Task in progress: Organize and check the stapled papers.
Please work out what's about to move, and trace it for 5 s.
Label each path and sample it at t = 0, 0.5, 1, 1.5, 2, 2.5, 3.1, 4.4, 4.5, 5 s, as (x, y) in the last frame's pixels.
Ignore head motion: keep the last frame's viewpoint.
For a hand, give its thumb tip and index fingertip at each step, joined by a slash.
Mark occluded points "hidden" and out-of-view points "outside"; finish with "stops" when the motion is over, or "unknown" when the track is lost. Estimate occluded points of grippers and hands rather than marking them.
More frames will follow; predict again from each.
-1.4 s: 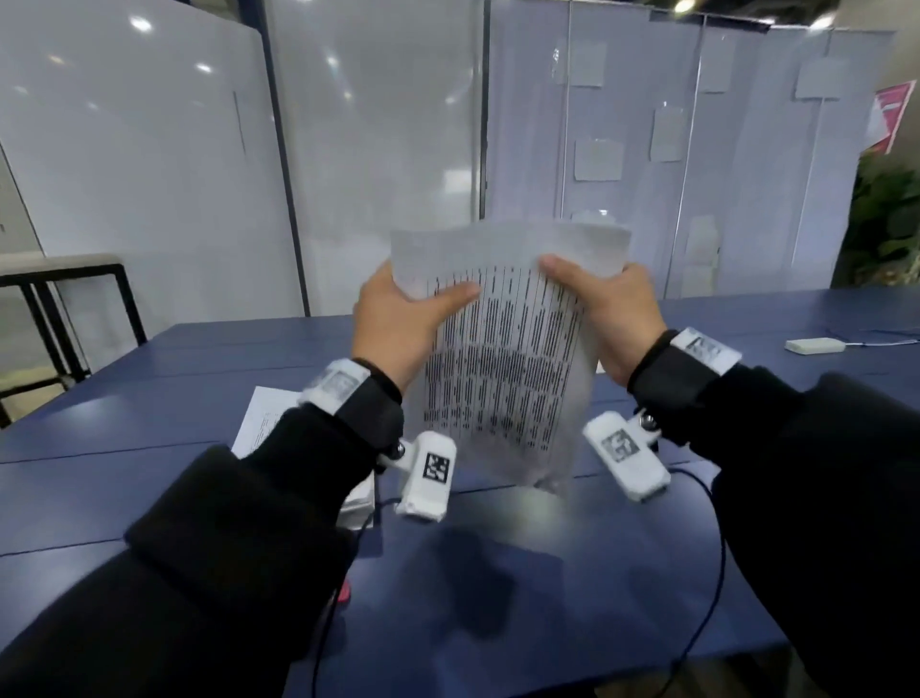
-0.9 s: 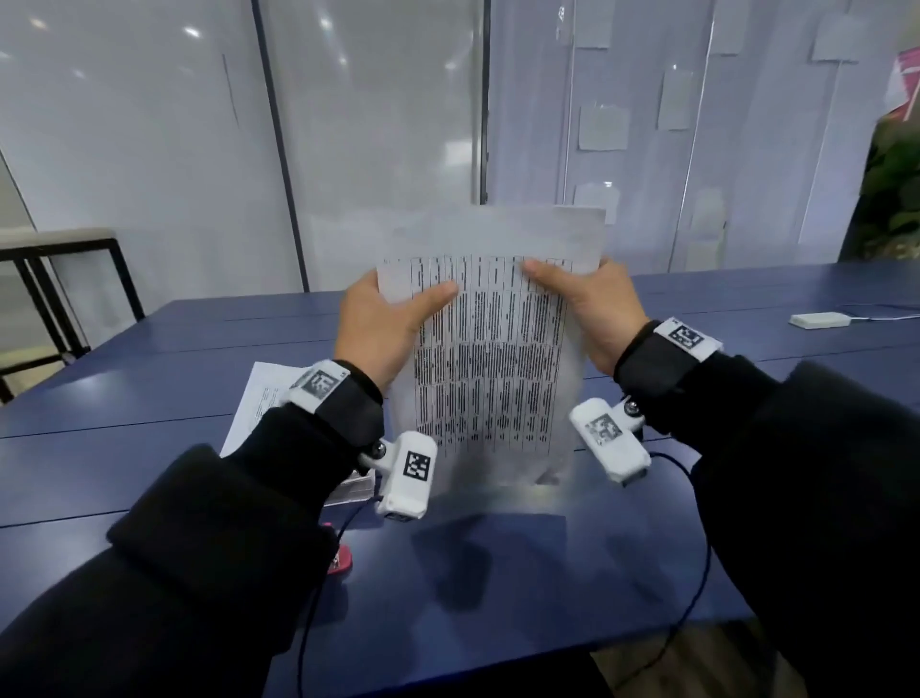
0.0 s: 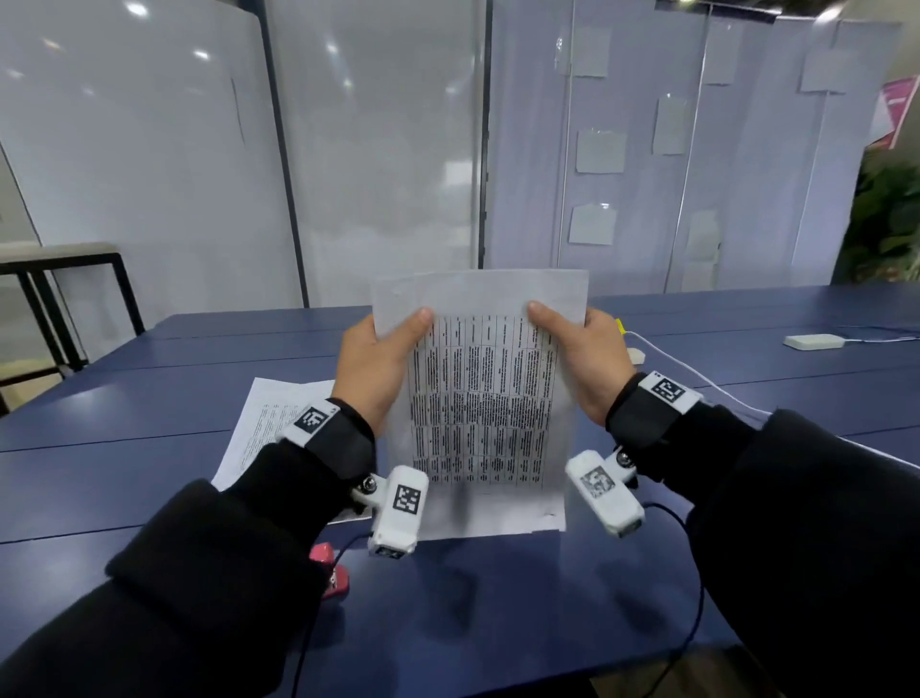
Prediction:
stapled set of printed sheets: (480, 402) (481, 405) (483, 386) (485, 407) (278, 557) (33, 689) (308, 640) (424, 589) (424, 594) (398, 576)
red stapler: (329, 570) (329, 570) (329, 570) (294, 591) (262, 609) (232, 627) (549, 503) (551, 442) (545, 447) (567, 461)
left hand: (425, 314)/(426, 306) (429, 326)/(432, 314) (430, 336)/(431, 328) (433, 393)/(438, 399) (229, 509)/(231, 503) outside (285, 575)/(249, 598) (401, 511)/(366, 549) (398, 511)/(362, 549) (364, 518)/(363, 526)
right hand: (530, 312)/(525, 309) (535, 312)/(529, 310) (534, 324)/(529, 318) (528, 374)/(527, 362) (397, 471)/(400, 482) (212, 624)/(232, 592) (566, 418)/(556, 461) (571, 372)/(554, 408) (561, 376)/(550, 408) (547, 399)/(556, 430)

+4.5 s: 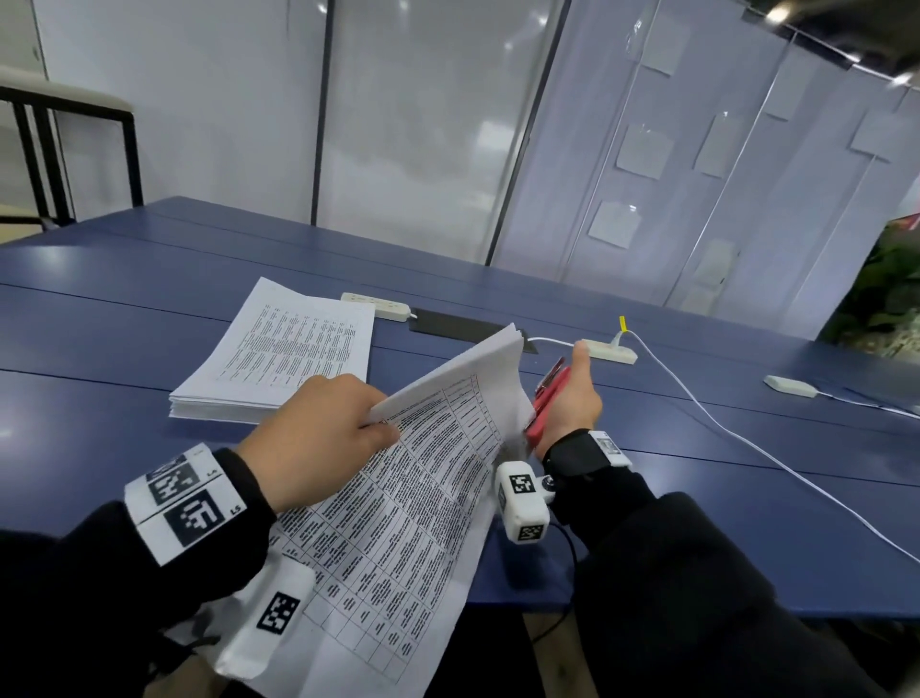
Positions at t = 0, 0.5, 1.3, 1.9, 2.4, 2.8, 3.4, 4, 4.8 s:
stapled set of printed sheets: (410, 501) (383, 483) (383, 414) (290, 328) (296, 345) (299, 346) (299, 350) (388, 368) (392, 365)
thick stack of printed papers: (287, 353) (287, 353) (287, 353) (287, 353) (287, 353) (287, 353) (295, 354) (388, 376) (389, 377)
red stapler: (548, 402) (562, 421) hidden hidden (572, 444) stops
left hand: (399, 424)/(362, 447) (363, 423)/(359, 431) (340, 373)/(343, 365) (201, 337)/(218, 319) (226, 355)/(212, 358) (239, 361)/(230, 364) (233, 330)/(255, 347) (346, 341)/(350, 359) (290, 357)/(295, 362)
right hand: (572, 345)/(552, 373) (550, 364)/(552, 395) (432, 394)/(423, 406) (356, 361)/(357, 351) (352, 381)/(354, 382) (337, 384)/(343, 379) (350, 388)/(349, 377) (433, 411)/(433, 395) (521, 415)/(521, 396)

